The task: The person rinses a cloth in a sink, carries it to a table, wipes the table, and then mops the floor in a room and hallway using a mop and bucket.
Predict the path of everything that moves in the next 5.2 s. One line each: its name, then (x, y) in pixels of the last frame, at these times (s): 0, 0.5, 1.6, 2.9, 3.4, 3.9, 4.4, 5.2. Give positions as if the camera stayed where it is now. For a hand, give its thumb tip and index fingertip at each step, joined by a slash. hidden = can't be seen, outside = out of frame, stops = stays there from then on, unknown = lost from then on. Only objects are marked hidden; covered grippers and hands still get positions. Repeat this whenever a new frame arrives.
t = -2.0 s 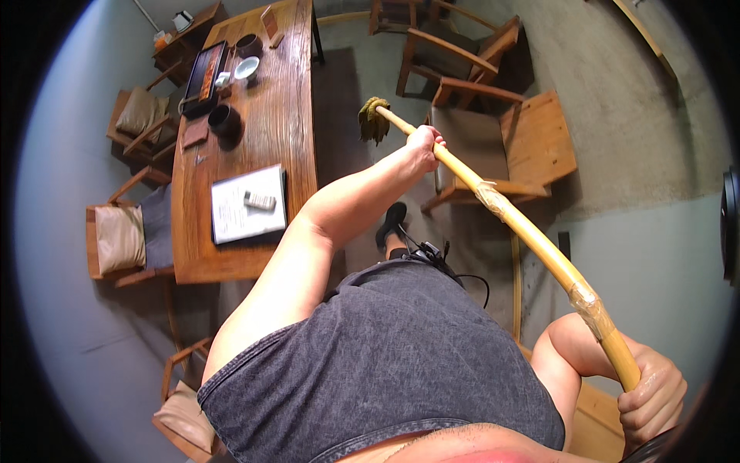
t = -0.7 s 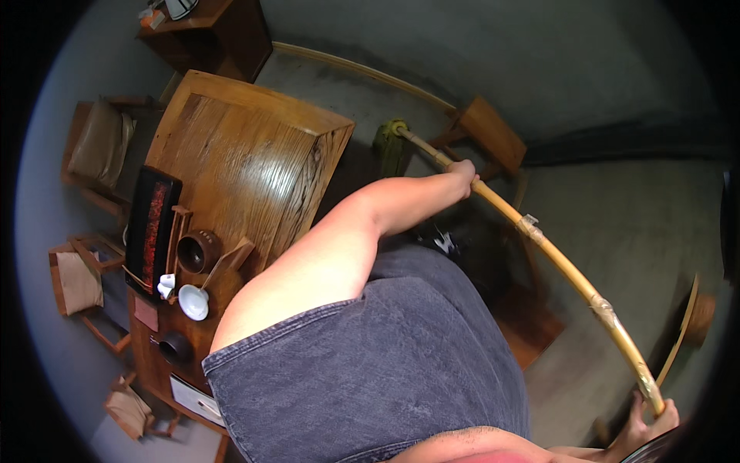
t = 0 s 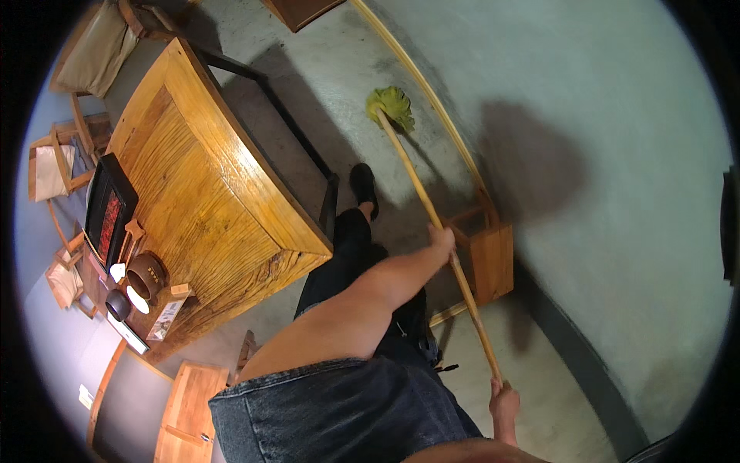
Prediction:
mop with bamboo handle and green head: (425, 203) (407, 106) (357, 120) (392, 172) (496, 323) (413, 360) (316, 389) (367, 418)
left hand: (445, 221)/(435, 217) (429, 128)/(401, 113) (405, 136)/(393, 137) (430, 173)/(439, 181) (514, 324)/(511, 322) (457, 332)/(463, 330) (305, 322)/(313, 321) (370, 409)/(370, 410)
right hand: (494, 375)/(500, 386) (498, 270)/(490, 292) (518, 251)/(530, 253) (499, 283)/(505, 302) (533, 441)/(537, 435) outside/(513, 462) outside outside

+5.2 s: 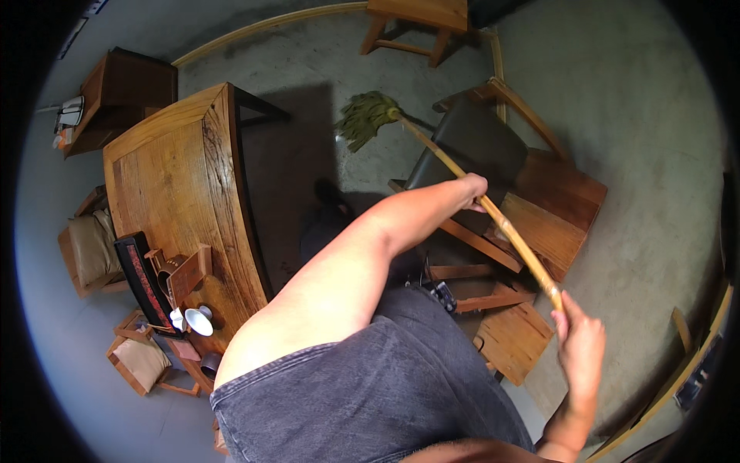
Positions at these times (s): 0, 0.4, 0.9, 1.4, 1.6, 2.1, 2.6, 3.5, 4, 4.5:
mop with bamboo handle and green head: (453, 167) (416, 120) (351, 75) (397, 247) (397, 255) (398, 143) (406, 231) (330, 247) (339, 281) (379, 260)
left hand: (480, 186)/(485, 189) (438, 137)/(442, 139) (376, 93)/(367, 85) (418, 260)/(400, 237) (414, 273)/(399, 248) (409, 166)/(404, 165) (425, 260)/(418, 258) (306, 227)/(298, 231) (359, 286)/(353, 286) (411, 284)/(409, 278)
right hand: (558, 315)/(567, 297) (499, 255)/(509, 238) (404, 174)/(405, 173) (427, 383)/(416, 378) (425, 391)/(408, 386) (405, 254)/(388, 248) (426, 357)/(413, 357) (385, 281)/(392, 274) (414, 341)/(417, 330) (486, 351)/(491, 342)

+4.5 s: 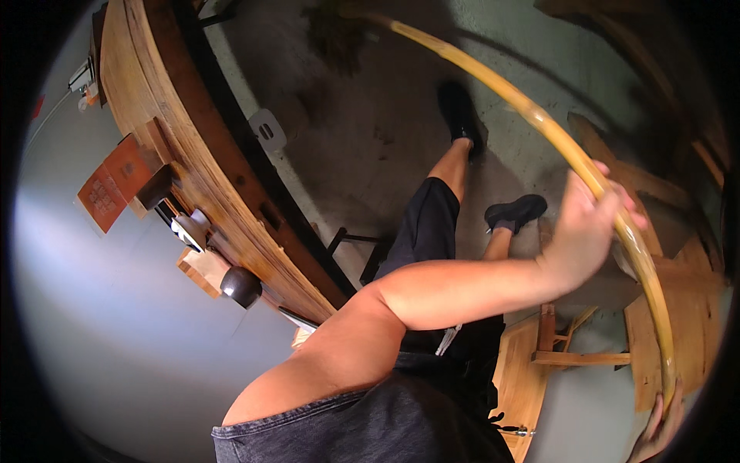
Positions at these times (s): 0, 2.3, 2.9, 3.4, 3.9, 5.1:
mop with bamboo handle and green head: (526, 108) hidden hidden (325, 49) (556, 267) (472, 316)
left hand: (613, 188)/(603, 168) (387, 56)/(373, 54) (475, 89)/(474, 86) (338, 81)/(369, 73) (585, 245)/(585, 253) (511, 300)/(502, 284)

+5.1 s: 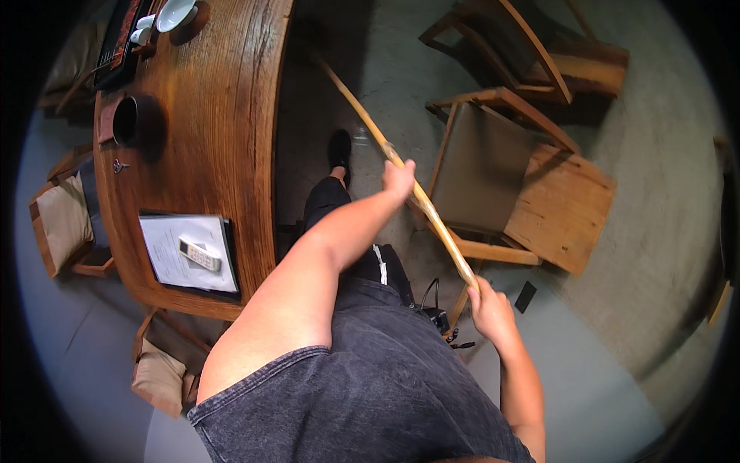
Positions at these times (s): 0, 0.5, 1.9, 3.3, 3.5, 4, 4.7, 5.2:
mop with bamboo handle and green head: (388, 150) (430, 287) (377, 343) (352, 331) (364, 366) (335, 384) (231, 377) (163, 345)
left hand: (411, 162)/(396, 165) (450, 295)/(436, 291) (387, 346)/(378, 343) (373, 335)/(367, 329) (387, 356)/(382, 353) (365, 372)/(365, 370) (254, 363)/(257, 362) (180, 315)/(192, 319)
right hand: (471, 290)/(476, 281) (468, 409)/(471, 402) (381, 432)/(390, 425) (382, 404)/(390, 395) (390, 440)/(398, 433) (394, 460)/(401, 453) (292, 450)/(295, 444) (205, 424)/(207, 420)

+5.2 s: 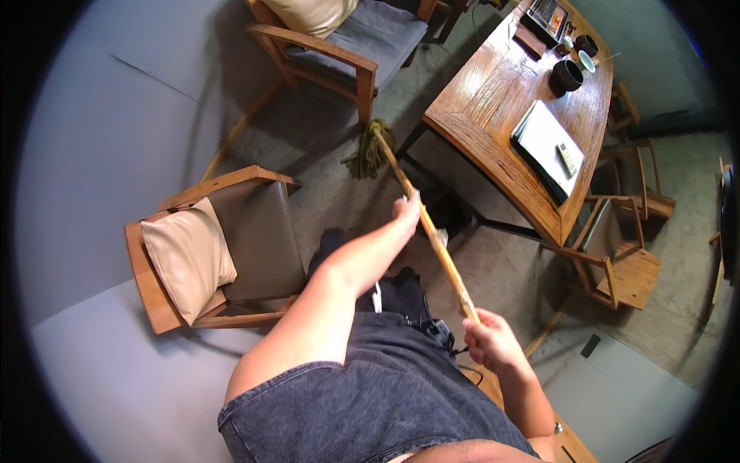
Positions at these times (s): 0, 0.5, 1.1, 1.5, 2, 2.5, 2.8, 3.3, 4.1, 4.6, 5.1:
mop with bamboo handle and green head: (409, 190) (407, 105) (396, 98) (413, 82) (449, 22) (406, 58) (368, 87) (437, 39) (439, 45) (366, 98) (414, 84)
left hand: (418, 190)/(419, 207) (415, 137)/(415, 153) (405, 133)/(396, 144) (417, 110)/(407, 122) (453, 45)/(445, 50) (398, 104)/(391, 108) (358, 135)/(345, 142) (438, 68)/(429, 75) (442, 72)/(434, 75) (333, 155)/(332, 159) (398, 114)/(396, 118)
right hand: (467, 322)/(462, 320) (427, 188)/(420, 193) (350, 165)/(347, 171) (353, 110)/(364, 121) (426, 31)/(422, 34) (344, 80)/(362, 85) (269, 124)/(296, 129) (407, 51)/(417, 55) (418, 67)/(434, 66) (248, 100)/(261, 108) (345, 75)/(348, 78)

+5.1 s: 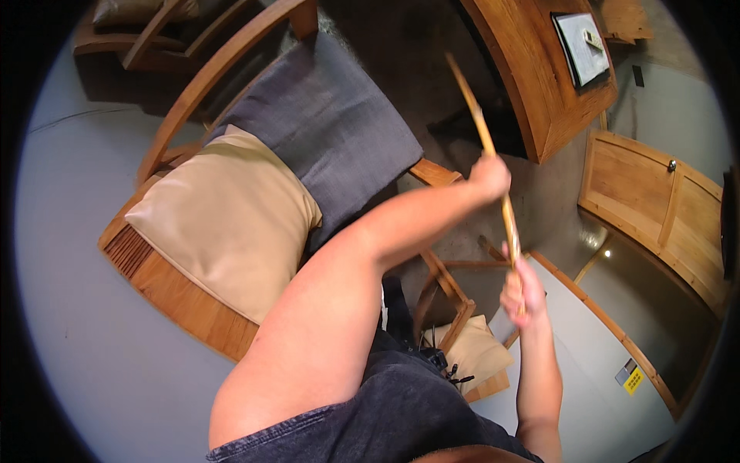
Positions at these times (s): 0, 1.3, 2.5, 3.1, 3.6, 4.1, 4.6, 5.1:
mop with bamboo handle and green head: (484, 135) (498, 314) (602, 210) (519, 208) (487, 258) (584, 190) (569, 210) (542, 232)
left hand: (498, 168)/(491, 167) (480, 284)/(477, 299) (554, 182)/(556, 187) (510, 178)/(501, 186) (466, 225)/(462, 227) (581, 161)/(574, 164) (567, 185)/(560, 188) (535, 211)/(532, 215)
right hand: (517, 257)/(504, 245) (491, 420)/(502, 409) (676, 255)/(686, 237) (639, 203)/(641, 194) (589, 238)/(591, 231) (664, 189)/(662, 183) (651, 189)/(650, 185) (613, 193)/(607, 191)

